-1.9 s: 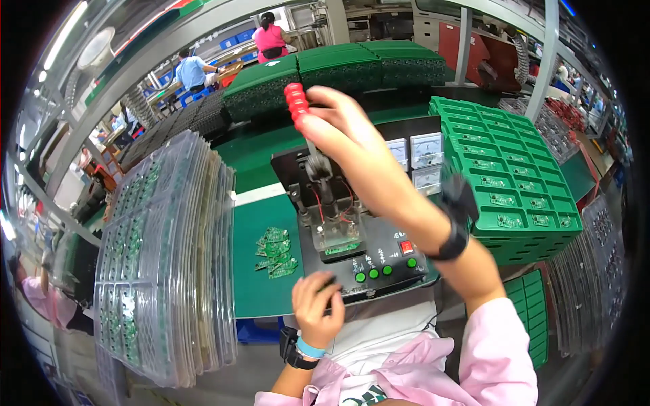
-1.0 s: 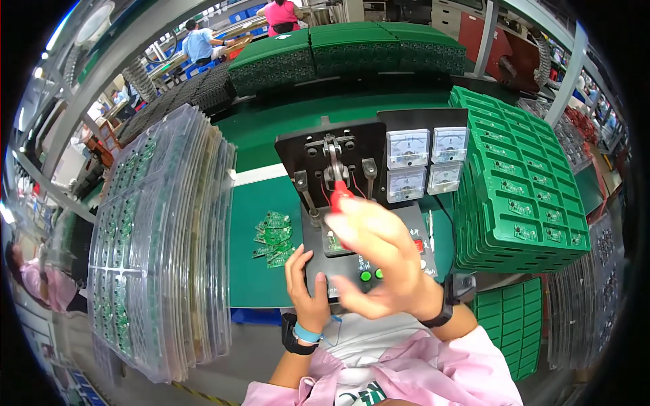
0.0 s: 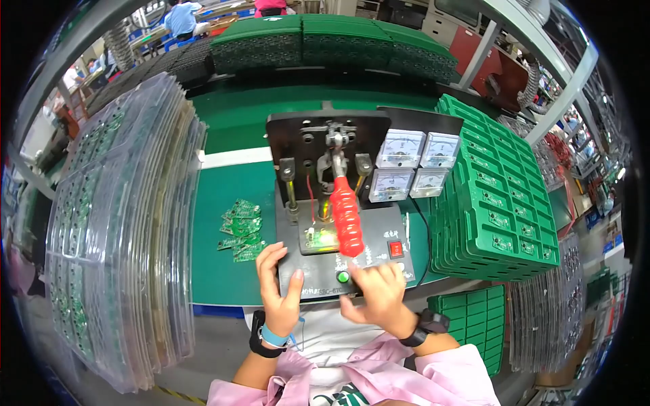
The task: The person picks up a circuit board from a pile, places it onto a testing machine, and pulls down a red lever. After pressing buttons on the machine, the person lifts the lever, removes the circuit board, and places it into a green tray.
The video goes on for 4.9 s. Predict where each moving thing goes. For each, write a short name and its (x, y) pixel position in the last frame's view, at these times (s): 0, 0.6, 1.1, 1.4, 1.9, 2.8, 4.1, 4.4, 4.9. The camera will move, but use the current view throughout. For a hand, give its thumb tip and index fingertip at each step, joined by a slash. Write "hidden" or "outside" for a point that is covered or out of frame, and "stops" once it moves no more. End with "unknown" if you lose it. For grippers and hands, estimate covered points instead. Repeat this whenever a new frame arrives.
red-handled clamp lever: (346, 219) (350, 215) (326, 82) stops
small green circuit board: (323, 242) (323, 242) (323, 242) (326, 239) (428, 212) (529, 179) hidden hidden hidden
small green circuit board: hidden hidden hidden hidden hidden (245, 243) hidden (319, 242) (322, 239)
left hand: (299, 273)/(284, 250) (302, 270)/(282, 246) (300, 271)/(283, 247) (296, 272)/(287, 250) (294, 271)/(288, 250) (232, 256)/(228, 242) (328, 260)/(334, 235) (355, 286)/(337, 239) (302, 276)/(287, 247)
right hand: (341, 291)/(348, 266) (326, 280)/(310, 245) (336, 273)/(356, 272) (341, 253)/(330, 229) (331, 258)/(328, 242) (529, 180)/(531, 177) (525, 166)/(518, 151) (383, 151)/(387, 93) (359, 292)/(364, 265)

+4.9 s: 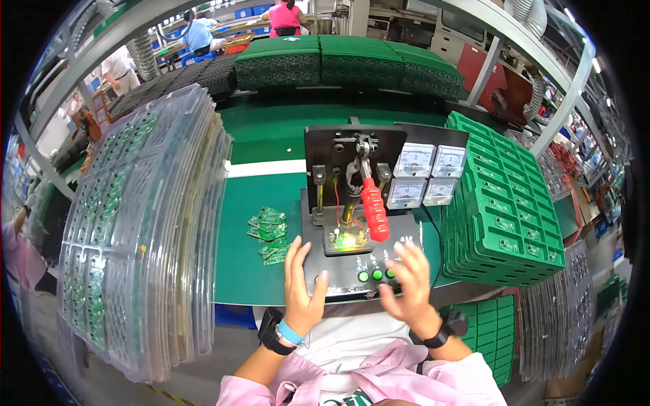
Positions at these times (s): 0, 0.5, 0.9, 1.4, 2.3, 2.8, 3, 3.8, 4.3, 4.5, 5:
red-handled clamp lever: (375, 212) (375, 212) (375, 212) (374, 171) (352, 101) (352, 101) (352, 101) (353, 101) (371, 213) stops
small green circuit board: (347, 241) (347, 241) (347, 241) (347, 241) (350, 241) (496, 161) (507, 162) hidden hidden hidden hidden
small green circuit board: hidden hidden hidden hidden hidden (282, 223) (284, 220) (320, 232) (348, 240) stops
left hand: (323, 278)/(310, 251) (319, 278)/(307, 248) (318, 274)/(310, 258) (317, 272)/(309, 255) (296, 249)/(289, 229) (269, 221)/(272, 214) (269, 229)/(275, 221) (353, 270)/(359, 241) (325, 286)/(320, 264) (321, 275)/(309, 251) (313, 280)/(307, 256)
right hand: (377, 293)/(382, 267) (360, 299)/(360, 285) (351, 276)/(350, 249) (362, 237)/(352, 198) (355, 256)/(352, 248) (502, 167)/(499, 159) (513, 169)/(511, 160) (361, 160)/(370, 119) (377, 284)/(376, 267) (359, 295)/(360, 279) (354, 292)/(358, 269)

